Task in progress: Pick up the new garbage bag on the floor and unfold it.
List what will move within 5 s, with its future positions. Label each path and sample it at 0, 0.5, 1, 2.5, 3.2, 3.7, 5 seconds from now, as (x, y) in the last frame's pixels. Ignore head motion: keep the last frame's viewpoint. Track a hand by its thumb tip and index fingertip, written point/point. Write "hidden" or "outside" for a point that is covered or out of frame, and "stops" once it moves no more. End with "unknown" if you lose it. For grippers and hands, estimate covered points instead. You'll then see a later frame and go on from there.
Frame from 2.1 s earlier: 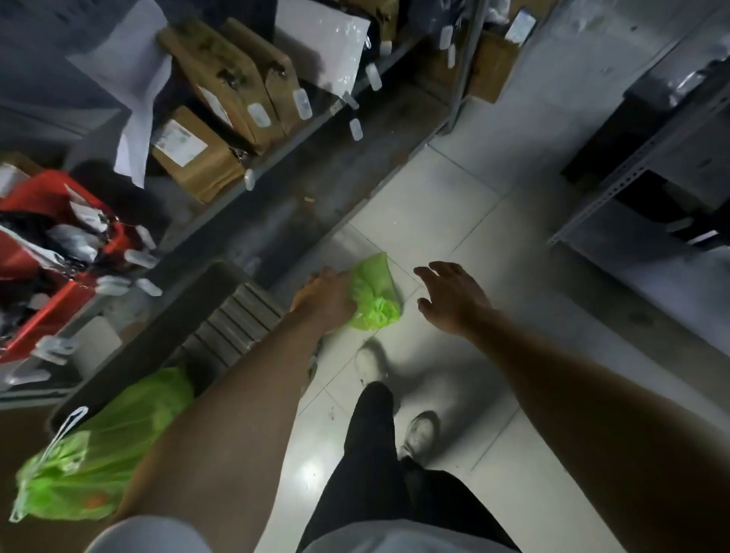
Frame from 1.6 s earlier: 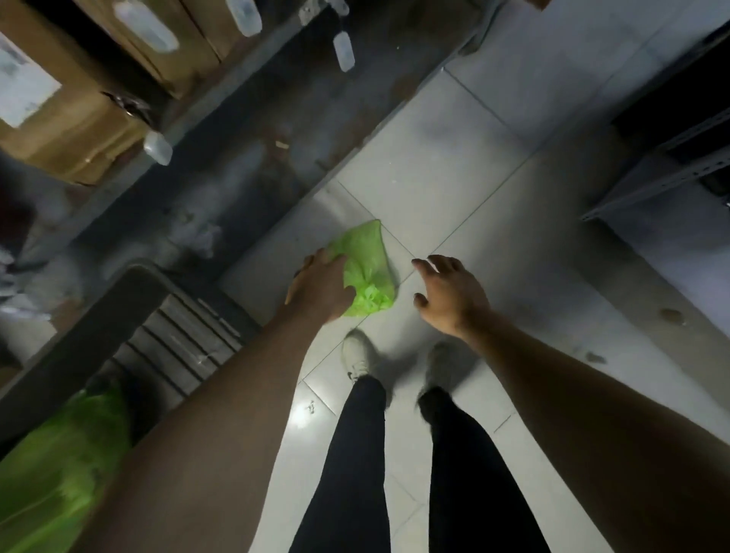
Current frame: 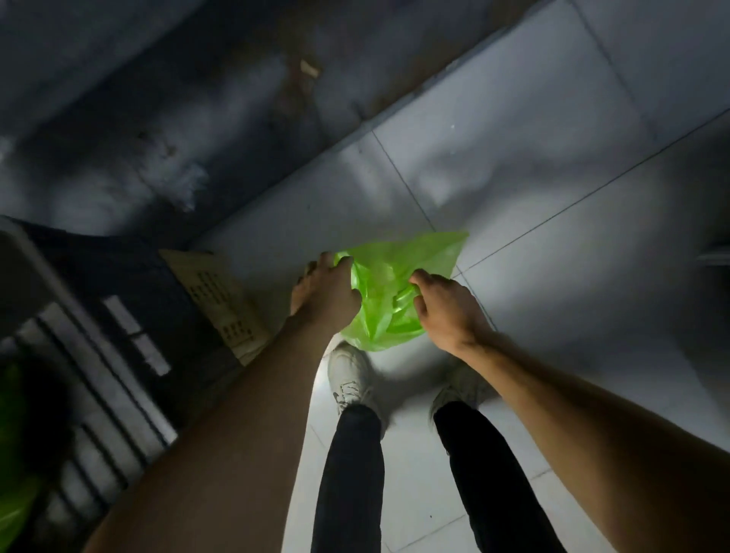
empty green plastic garbage bag: (386, 287) (438, 286) hidden hidden hidden hidden outside
left hand: (352, 291)/(350, 261) (87, 334)/(98, 187) unknown
right hand: (417, 294)/(411, 280) (521, 272)/(515, 232) unknown

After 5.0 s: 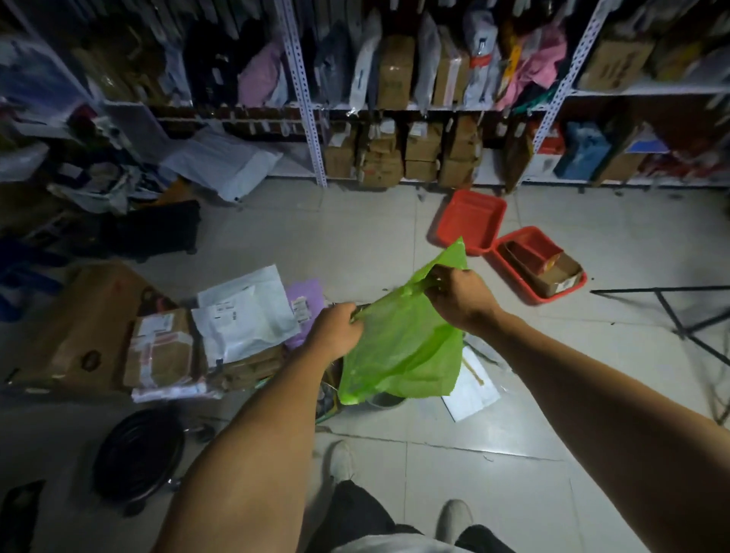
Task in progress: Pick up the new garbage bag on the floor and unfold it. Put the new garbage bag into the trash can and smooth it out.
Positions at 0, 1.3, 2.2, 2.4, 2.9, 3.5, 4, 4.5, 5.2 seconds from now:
empty green plastic garbage bag: (405, 340) (388, 371) (379, 368) (378, 373) (382, 388) (387, 368) (387, 367) (386, 363) (379, 379)
left hand: (361, 320)/(357, 324) (369, 340)/(367, 347) (363, 339)/(357, 348) (371, 345)/(363, 354) (367, 384)/(361, 387) (372, 351)/(375, 351) (389, 358)/(378, 360) (372, 352)/(369, 351) (370, 365)/(360, 357)
right hand: (429, 288)/(428, 285) (410, 353)/(406, 358) (391, 360)/(394, 355) (388, 367)/(393, 362) (387, 372)/(386, 376) (388, 355)/(385, 356) (398, 349)/(393, 348) (398, 349)/(396, 347) (388, 373)/(392, 372)

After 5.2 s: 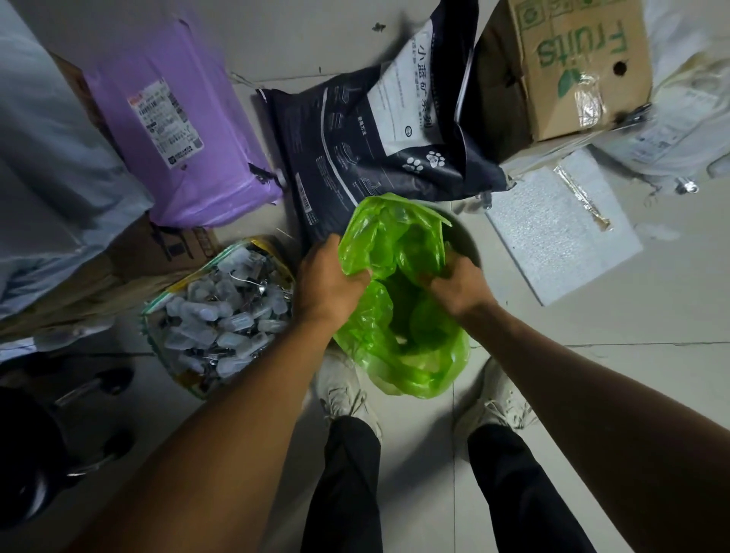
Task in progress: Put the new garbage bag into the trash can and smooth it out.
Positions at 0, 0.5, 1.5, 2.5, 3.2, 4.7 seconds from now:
left hand: (372, 268)/(342, 243) (339, 254)/(356, 239) (362, 298)/(340, 234) (341, 318)/(328, 269) (348, 354)/(331, 263) (375, 359)/(327, 281)
right hand: (421, 275)/(428, 265) (472, 238)/(468, 233) (483, 266)/(477, 242) (479, 319)/(490, 264) (477, 342)/(476, 325) (431, 321)/(428, 298)

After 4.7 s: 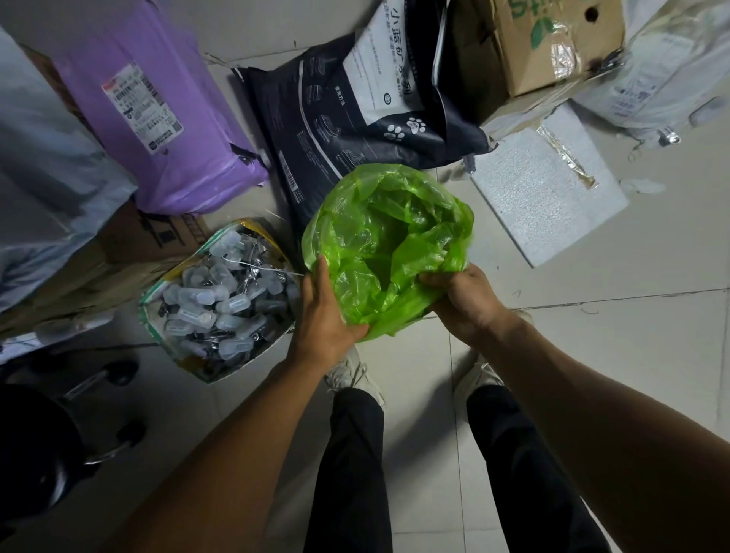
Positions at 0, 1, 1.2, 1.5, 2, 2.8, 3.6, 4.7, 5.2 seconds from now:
empty green plastic garbage bag: (388, 247) (399, 249) (401, 247) (404, 245) (405, 246) (416, 243) (424, 256) (410, 252) (413, 252)
left hand: (369, 326)/(316, 253) (381, 330)/(318, 261) (371, 320)/(324, 262) (329, 300)/(336, 276) (341, 259)/(336, 224) (339, 240)/(336, 181) (342, 245)/(343, 187) (372, 313)/(326, 220) (376, 304)/(333, 216)
right hand: (421, 284)/(417, 263) (460, 320)/(466, 293) (463, 296)/(470, 286) (481, 280)/(495, 241) (486, 240)/(474, 227) (373, 272)/(358, 218) (399, 287)/(379, 245) (470, 321)/(436, 263) (394, 290)/(386, 272)

